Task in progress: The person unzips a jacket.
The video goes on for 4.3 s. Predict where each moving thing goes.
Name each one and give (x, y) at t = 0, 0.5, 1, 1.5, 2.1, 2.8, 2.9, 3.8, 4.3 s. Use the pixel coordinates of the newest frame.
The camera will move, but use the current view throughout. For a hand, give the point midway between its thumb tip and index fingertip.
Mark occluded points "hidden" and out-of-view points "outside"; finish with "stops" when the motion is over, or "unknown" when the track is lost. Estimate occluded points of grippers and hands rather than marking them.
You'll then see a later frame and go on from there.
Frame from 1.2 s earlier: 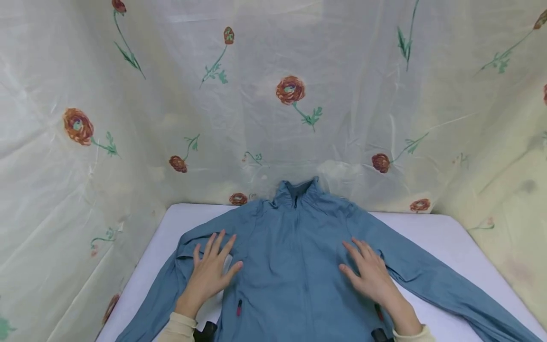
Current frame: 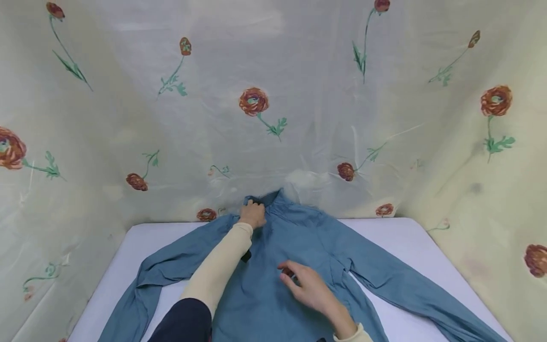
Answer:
left hand: (275, 209) (277, 209) (278, 206) (275, 203) (271, 197) (272, 195) (271, 195) (277, 214) (273, 212)
right hand: (288, 263) (289, 233) (282, 212) (278, 213) (275, 218) (277, 221) (277, 222) (279, 222) (276, 228)

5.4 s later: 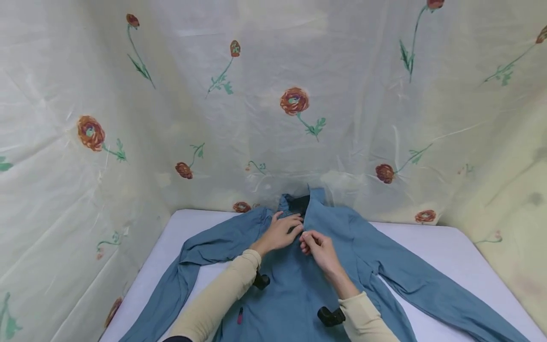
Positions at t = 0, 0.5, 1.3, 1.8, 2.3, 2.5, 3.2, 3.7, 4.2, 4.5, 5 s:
blue zip-up jacket: (304, 272) (303, 273) (303, 273) (301, 273) (299, 271) (299, 273) (297, 274) stops
left hand: (311, 223) (307, 223) (303, 220) (298, 217) (291, 218) (301, 234) (301, 245) (298, 240) (291, 234) (290, 232) (299, 259)
right hand: (310, 232) (309, 238) (309, 248) (306, 255) (303, 258) (306, 258) (305, 261) (303, 264) stops

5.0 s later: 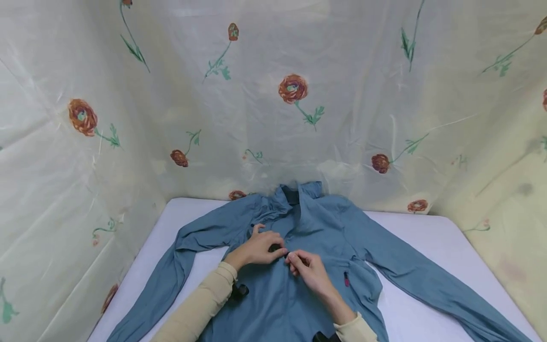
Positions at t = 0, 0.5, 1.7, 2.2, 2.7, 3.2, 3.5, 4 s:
left hand: (295, 247) (293, 242) (286, 231) (278, 227) (289, 234) (290, 257) (289, 257) (285, 249)
right hand: (297, 252) (296, 257) (294, 264) (293, 266) (293, 266) (294, 266) (294, 268) (293, 275)

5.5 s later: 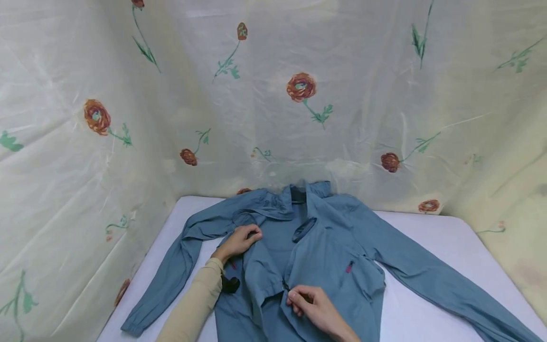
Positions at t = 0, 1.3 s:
left hand: (274, 232) (291, 267)

